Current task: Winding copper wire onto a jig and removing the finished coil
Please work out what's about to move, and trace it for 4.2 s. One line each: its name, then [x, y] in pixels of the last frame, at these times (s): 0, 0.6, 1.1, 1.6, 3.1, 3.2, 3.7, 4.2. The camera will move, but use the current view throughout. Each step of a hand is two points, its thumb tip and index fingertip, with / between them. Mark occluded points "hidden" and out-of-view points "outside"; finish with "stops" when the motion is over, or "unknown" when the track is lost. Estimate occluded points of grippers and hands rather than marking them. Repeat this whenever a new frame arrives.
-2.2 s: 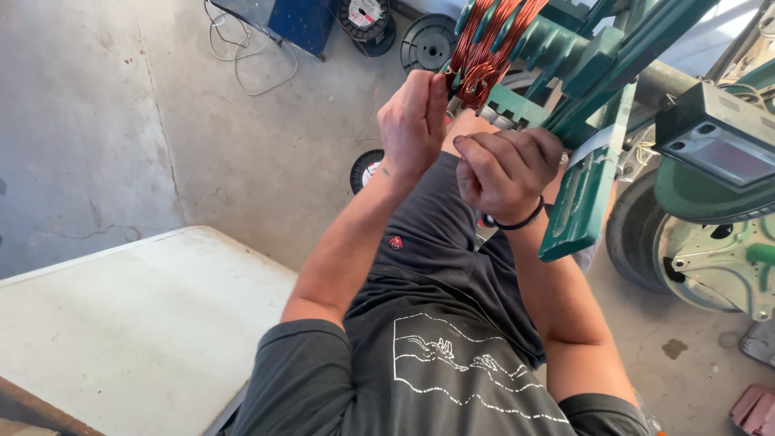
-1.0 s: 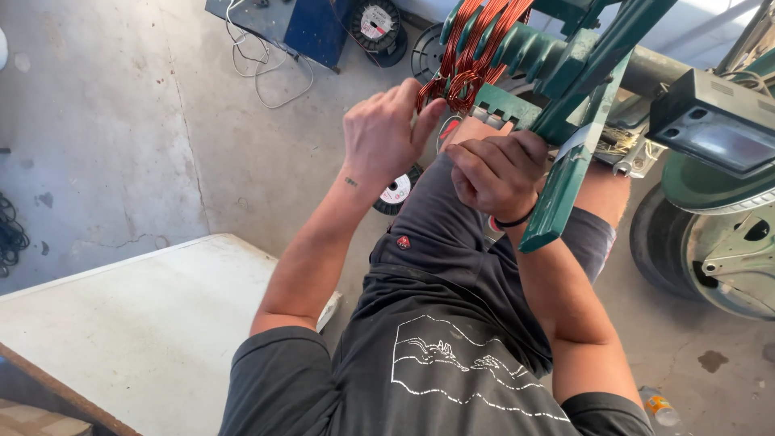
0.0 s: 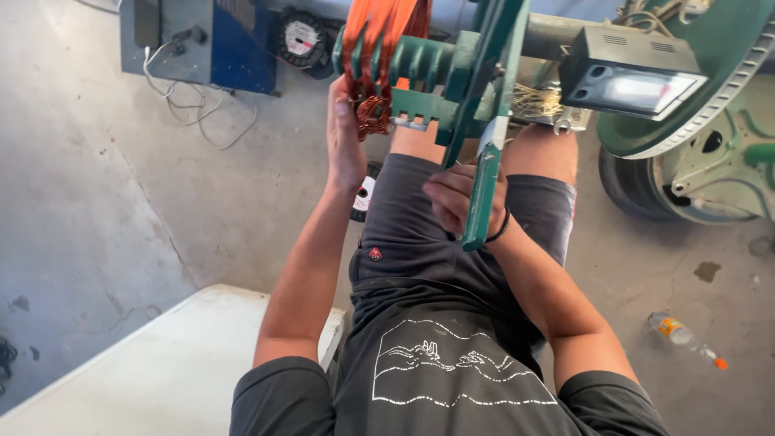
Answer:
copper wire coil: [378, 55] outside outside [394, 29] [376, 56] stops
green winding jig: [466, 85] [470, 87] [470, 87] [470, 87] [473, 101] [478, 101] [475, 81] [463, 78]
metal wrench: [564, 121] [569, 130] [572, 155] [527, 156] hidden hidden hidden [505, 156]
left hand: [341, 102]/[357, 75] [338, 104]/[337, 70] [338, 120]/[338, 80] [350, 112]/[350, 82] [452, 132]/[473, 127] [450, 133]/[468, 130] [436, 129]/[468, 159] [432, 133]/[469, 150]
right hand: [440, 195]/[427, 189] [554, 123]/[562, 129] [549, 188]/[543, 176] [526, 182]/[510, 164] [496, 191]/[481, 164] [498, 188]/[485, 167] [521, 87]/[523, 108] [520, 163]/[489, 193]

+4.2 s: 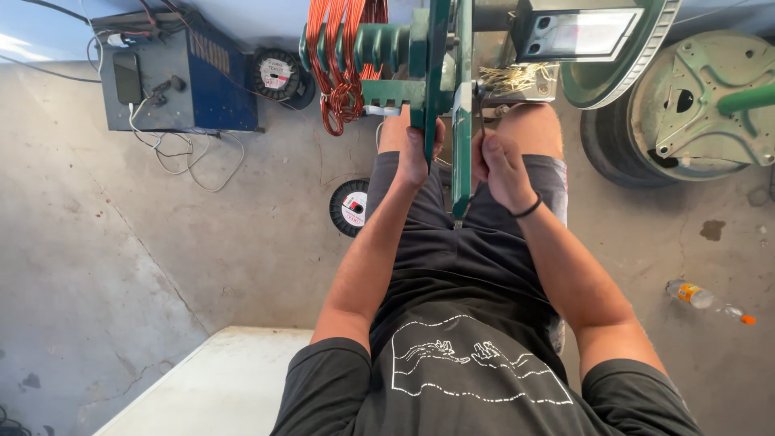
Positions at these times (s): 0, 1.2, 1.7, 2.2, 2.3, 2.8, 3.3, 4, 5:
copper wire coil: [339, 58] [339, 58] [339, 58] [339, 58] [339, 58] [324, 5] outside [333, 3] [392, 28]
green winding jig: [426, 67] [434, 62] [427, 59] [435, 52] [435, 51] [433, 22] [433, 14] outside outside
metal wrench: [477, 127] [550, 108] [540, 95] [529, 82] stops
left hand: [409, 127]/[447, 139] [411, 124]/[447, 140] [407, 124]/[444, 137] [412, 130]/[444, 137] [417, 126]/[427, 115] [315, 43]/[348, 38] [328, 28]/[348, 33] outside/[353, 17] [360, 17]/[368, 18]
right hand: [494, 135]/[472, 171] [560, 121]/[550, 143] [547, 43]/[555, 41] [488, 123]/[485, 111] [410, 161]/[434, 99] [405, 149]/[420, 132] [409, 151]/[421, 134] [408, 128]/[414, 109] [429, 137]/[430, 100]

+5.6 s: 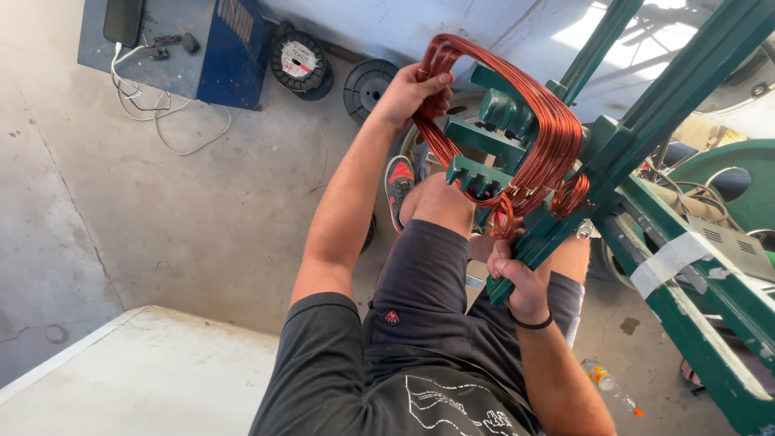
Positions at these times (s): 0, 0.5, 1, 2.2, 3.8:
copper wire coil: [503, 127] [457, 117] [467, 353] outside outside
green winding jig: [599, 163] [596, 168] [574, 209] [574, 209] hidden
left hand: [445, 80]/[448, 79] [352, 39]/[357, 43] [504, 385]/[509, 398] [641, 365]/[630, 357] outside/[767, 353]
right hand: [500, 261]/[508, 227] [503, 252]/[505, 261] [541, 292]/[549, 249] outside outside

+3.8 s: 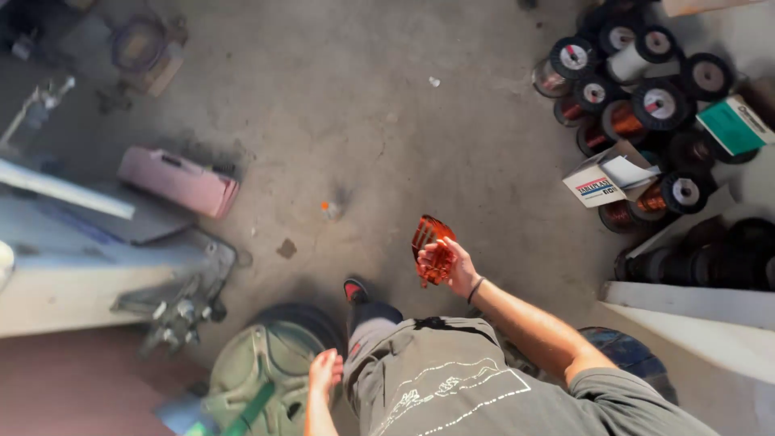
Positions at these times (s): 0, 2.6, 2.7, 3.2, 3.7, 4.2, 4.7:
copper wire coil: [432, 249] outside outside outside outside outside outside
right hand: [447, 238]/[427, 248] outside outside outside outside outside outside

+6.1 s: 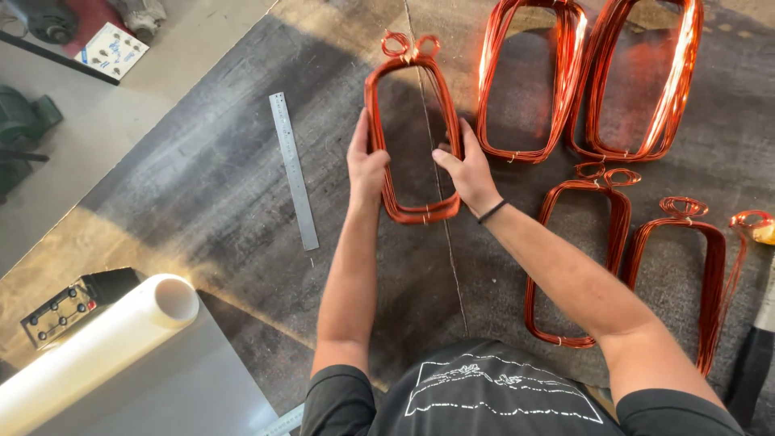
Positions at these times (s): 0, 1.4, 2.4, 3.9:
copper wire coil: [413, 136] [423, 76] hidden hidden
left hand: [386, 160]/[364, 110] [438, 145]/[419, 122] outside outside
right hand: [434, 155]/[460, 125] [435, 246]/[432, 223] outside outside

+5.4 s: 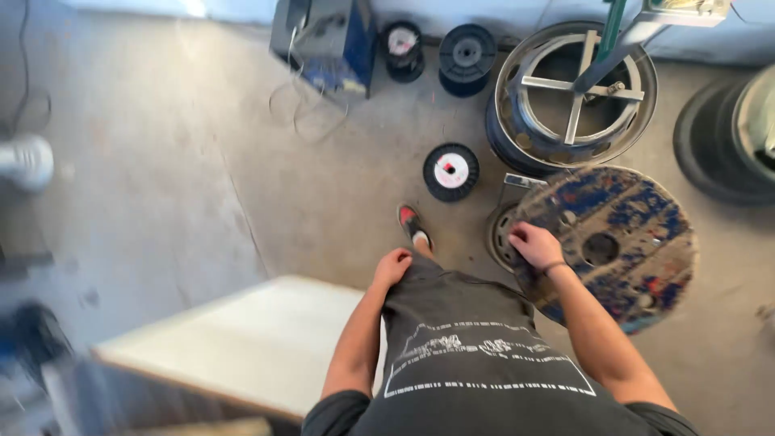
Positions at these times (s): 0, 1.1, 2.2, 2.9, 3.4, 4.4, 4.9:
round wooden spool stool: [603, 248] [660, 171] [660, 171] [660, 171] [660, 171] hidden hidden
left hand: [411, 255]/[411, 252] [466, 100]/[468, 103] outside outside outside outside outside
right hand: [507, 236]/[507, 229] outside outside outside outside outside outside/[669, 2]

